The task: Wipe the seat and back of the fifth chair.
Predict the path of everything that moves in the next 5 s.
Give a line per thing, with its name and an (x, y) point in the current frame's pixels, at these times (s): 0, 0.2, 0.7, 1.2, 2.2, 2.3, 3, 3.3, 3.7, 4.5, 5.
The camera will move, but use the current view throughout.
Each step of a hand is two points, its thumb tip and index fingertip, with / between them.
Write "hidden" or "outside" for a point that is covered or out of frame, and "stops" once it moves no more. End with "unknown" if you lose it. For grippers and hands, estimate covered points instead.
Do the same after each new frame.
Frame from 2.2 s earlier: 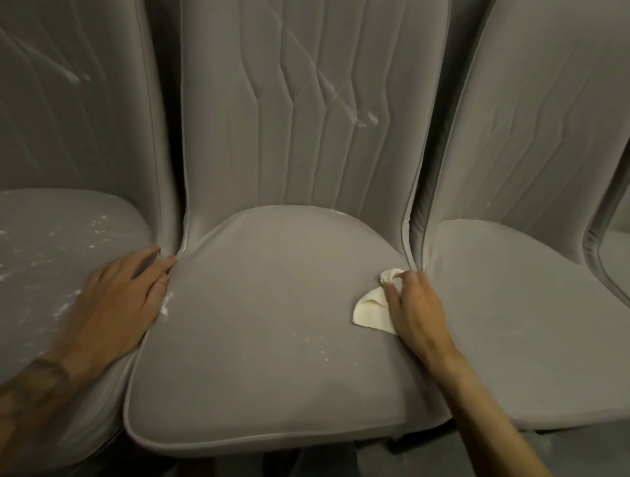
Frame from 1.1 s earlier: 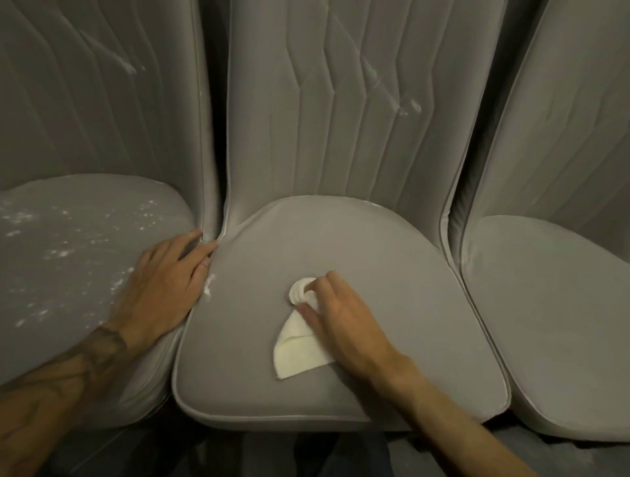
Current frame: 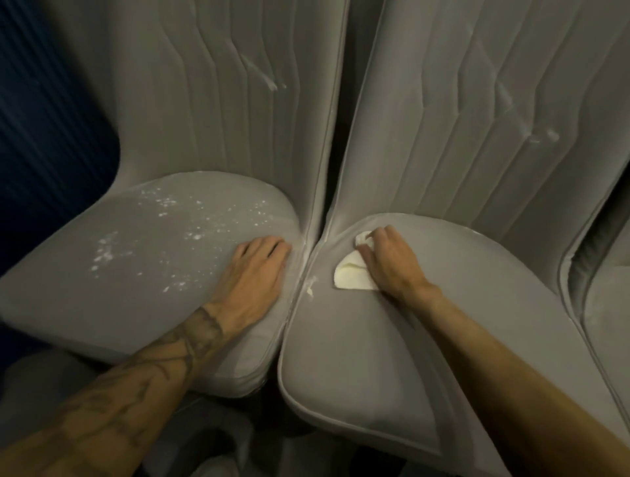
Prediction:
white cleaning cloth: (354, 267) (303, 306) (305, 362) (302, 368) (374, 354) (363, 349) (415, 395) (560, 399) (501, 331) (301, 288) (297, 297)
left hand: (275, 263)/(284, 252) (272, 266)/(281, 253) (270, 266)/(281, 252) (269, 268)/(280, 251) (271, 268)/(279, 253) (272, 267)/(279, 253) (272, 268)/(276, 253) (275, 265)/(278, 252) (276, 267)/(281, 253) (275, 271)/(280, 258) (282, 284)/(281, 260)
right hand: (363, 244)/(375, 246) (302, 276)/(312, 270) (295, 328)/(300, 316) (290, 327)/(297, 314) (390, 328)/(401, 330) (387, 323)/(398, 329) (431, 359)/(437, 357) (593, 387)/(611, 399) (526, 314)/(541, 324) (316, 257)/(325, 256) (311, 267)/(321, 268)

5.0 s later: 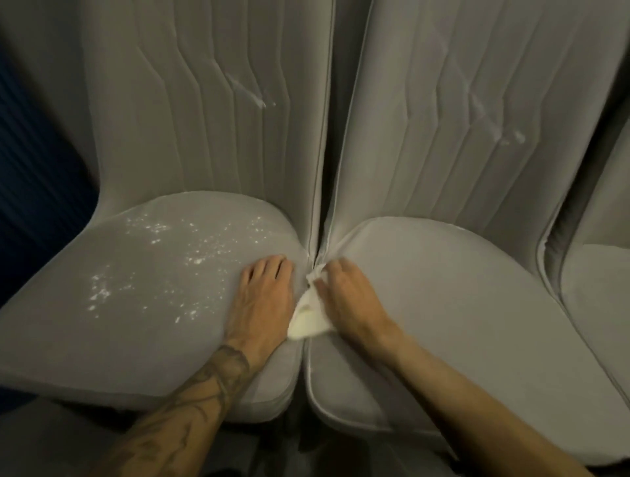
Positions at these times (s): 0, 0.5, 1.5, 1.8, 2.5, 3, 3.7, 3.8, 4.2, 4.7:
white cleaning cloth: (310, 310) (298, 352) (302, 372) (406, 408) (422, 419) (541, 413) (517, 305) (525, 322) (513, 305) (504, 305)
left hand: (292, 299)/(287, 274) (290, 295)/(288, 274) (303, 276)/(296, 275) (317, 280)/(307, 275) (318, 283)/(306, 277) (314, 284)/(299, 275) (323, 279)/(307, 276) (323, 277)/(306, 274) (322, 280)/(311, 271) (316, 281)/(310, 275)
right hand: (321, 278)/(330, 278) (313, 310)/(322, 310) (303, 374)/(312, 373) (416, 403)/(425, 397) (454, 399)/(458, 399) (583, 411)/(594, 421) (545, 293)/(554, 301) (552, 308)/(561, 317) (538, 292)/(550, 300) (527, 293)/(537, 300)

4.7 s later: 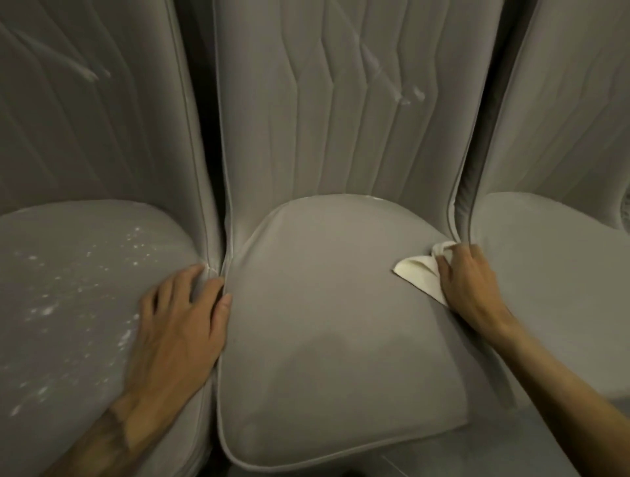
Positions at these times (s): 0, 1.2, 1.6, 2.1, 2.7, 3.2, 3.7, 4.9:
white cleaning cloth: (424, 271) (310, 216) (293, 216) (273, 232) (273, 235) (247, 262) (242, 306) outside
left hand: (219, 300)/(214, 291) (225, 252)/(213, 253) (223, 252)/(213, 252) (222, 249)/(214, 254) (217, 249)/(212, 253) (210, 257)/(212, 255) (224, 260)/(216, 257) (268, 59)/(249, 22)
right hand: (442, 256)/(452, 260) (325, 203)/(316, 200) (307, 204)/(299, 204) (285, 219)/(277, 217) (289, 218)/(280, 213) (255, 240)/(251, 236) (244, 277)/(229, 276) outside

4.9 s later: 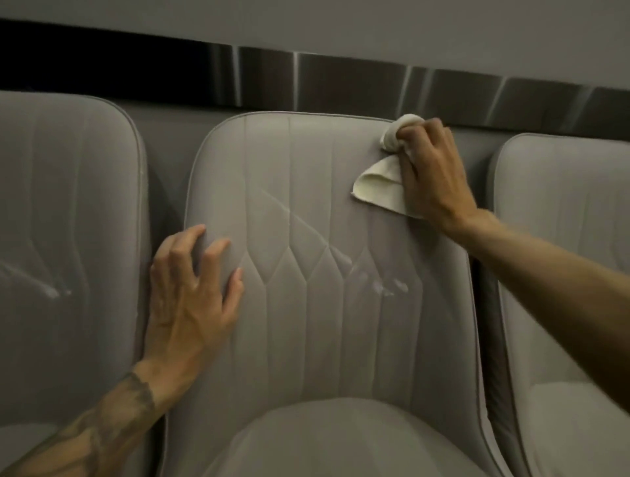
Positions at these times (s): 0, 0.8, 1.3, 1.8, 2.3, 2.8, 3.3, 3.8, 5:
white cleaning cloth: (387, 175) (393, 265) (406, 308) (393, 313) (388, 320) (390, 300) (379, 211) (356, 168) (330, 314)
right hand: (403, 150)/(402, 143) (399, 246)/(395, 231) (407, 297)/(399, 274) (398, 314)/(386, 283) (396, 323)/(386, 291) (400, 291)/(393, 269) (387, 189)/(398, 179) (367, 141)/(380, 135) (326, 290)/(339, 283)

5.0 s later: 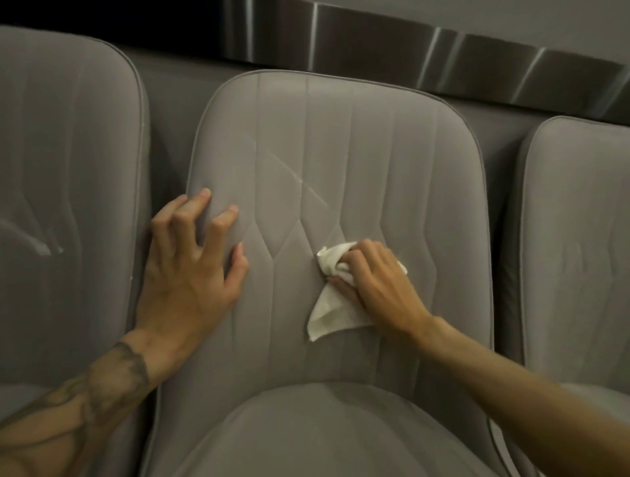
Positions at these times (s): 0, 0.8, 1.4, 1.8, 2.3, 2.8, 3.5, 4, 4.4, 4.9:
white cleaning cloth: (336, 295) (325, 330) (337, 202) (339, 180) (316, 193) (302, 209) (298, 232) (291, 287) (286, 315) (296, 259)
right hand: (333, 270)/(347, 264) (328, 305)/(336, 298) (354, 187)/(366, 170) (352, 165)/(361, 144) (332, 170)/(345, 157) (318, 186)/(332, 174) (310, 212)/(320, 194) (300, 266)/(311, 247) (292, 294)/(302, 272) (305, 238)/(316, 218)

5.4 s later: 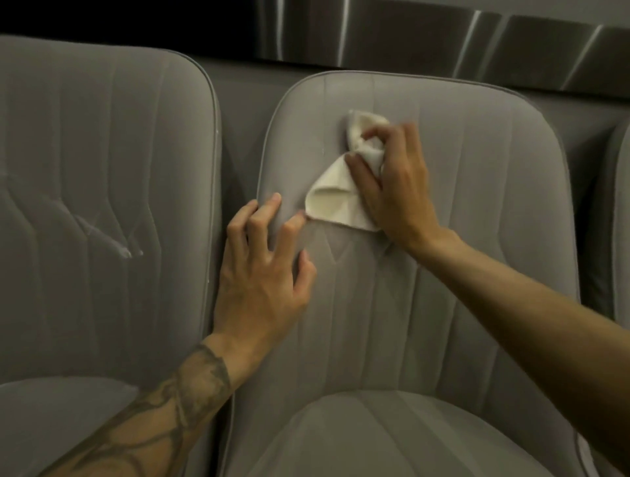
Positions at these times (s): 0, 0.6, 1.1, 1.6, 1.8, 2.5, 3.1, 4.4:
white cleaning cloth: (344, 182) (325, 182) (311, 214) (275, 230) (285, 136) (279, 243) (283, 239) (269, 366)
left hand: (299, 253)/(292, 213) (297, 254)/(288, 219) (287, 262)/(280, 227) (228, 253)/(223, 210) (224, 253)/(219, 207) (213, 255)/(203, 199) stops
right hand: (355, 157)/(370, 143) (342, 156)/(355, 144) (316, 197)/(326, 178) (278, 201)/(286, 184) (299, 99)/(313, 91) (289, 216)/(295, 197) (297, 212)/(303, 196) (284, 343)/(290, 319)

